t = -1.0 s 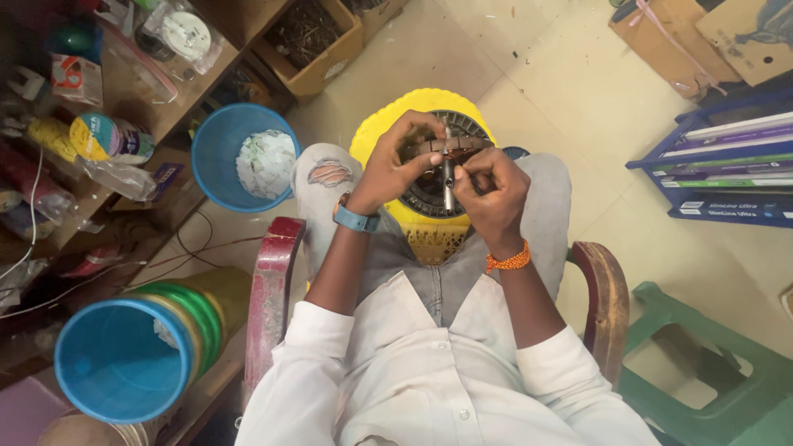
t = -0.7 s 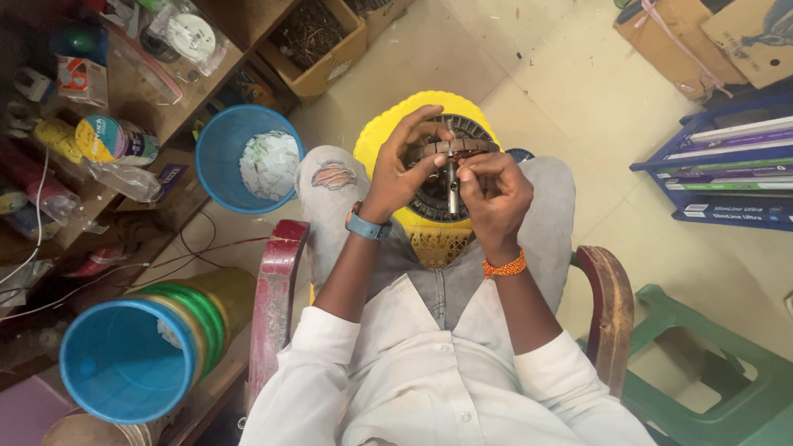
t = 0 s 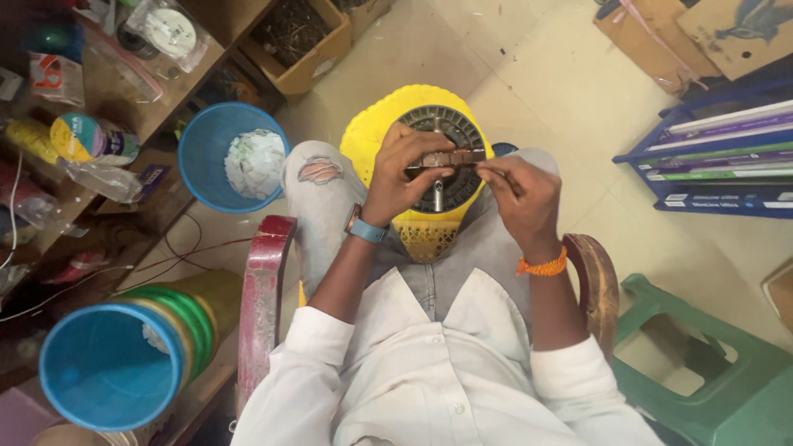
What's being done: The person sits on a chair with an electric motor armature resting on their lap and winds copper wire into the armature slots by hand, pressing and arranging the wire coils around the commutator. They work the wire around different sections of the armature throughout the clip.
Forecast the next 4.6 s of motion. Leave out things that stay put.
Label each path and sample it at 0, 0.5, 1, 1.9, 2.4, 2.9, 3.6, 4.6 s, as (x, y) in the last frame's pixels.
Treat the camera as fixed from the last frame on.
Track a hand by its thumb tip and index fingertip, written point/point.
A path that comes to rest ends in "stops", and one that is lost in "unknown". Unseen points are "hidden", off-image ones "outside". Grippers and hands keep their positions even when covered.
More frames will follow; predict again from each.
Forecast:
motor armature with copper windings and steel shaft: (442, 159) (441, 154) (442, 161) (438, 164) (440, 168) (438, 163) (443, 162) (441, 176)
left hand: (449, 172)/(446, 146) (453, 170)/(445, 142) (453, 175)/(446, 149) (429, 157)/(416, 92) (434, 172)/(430, 93) (433, 170)/(415, 85) (433, 173)/(428, 106) (456, 196)/(450, 152)
right hand: (485, 171)/(488, 166) (478, 155)/(488, 150) (494, 175)/(499, 171) (438, 135)/(447, 129) (440, 191)/(452, 190) (436, 180)/(443, 181) (440, 195)/(434, 195) (465, 148)/(470, 144)

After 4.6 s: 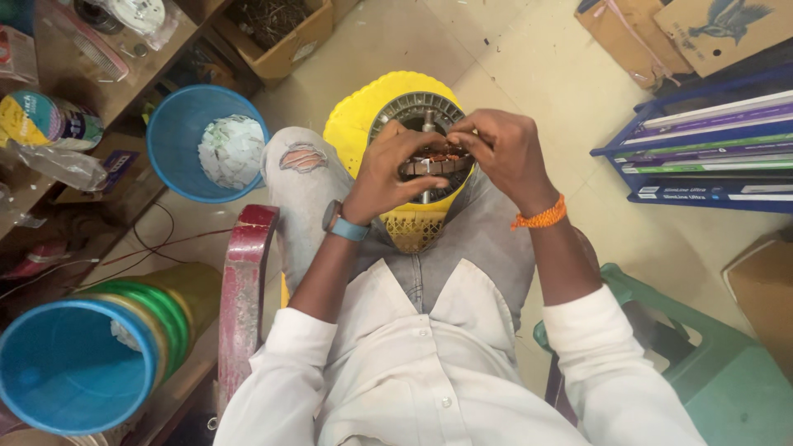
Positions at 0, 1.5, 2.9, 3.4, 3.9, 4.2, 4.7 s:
motor armature with copper windings and steel shaft: (429, 164) (429, 166) (427, 169) (426, 166) (421, 137) stops
left hand: (443, 184)/(438, 138) (422, 179)/(395, 98) (435, 189)/(440, 161) (401, 188)/(361, 159) (404, 135)/(397, 97) (426, 151)/(399, 90) (432, 156)/(409, 122)
right hand: (453, 135)/(458, 130) (430, 190)/(432, 194) (455, 160)/(461, 154) (445, 145)/(446, 145) (432, 139)/(429, 145) (424, 151)/(424, 155) (454, 168)/(449, 164)

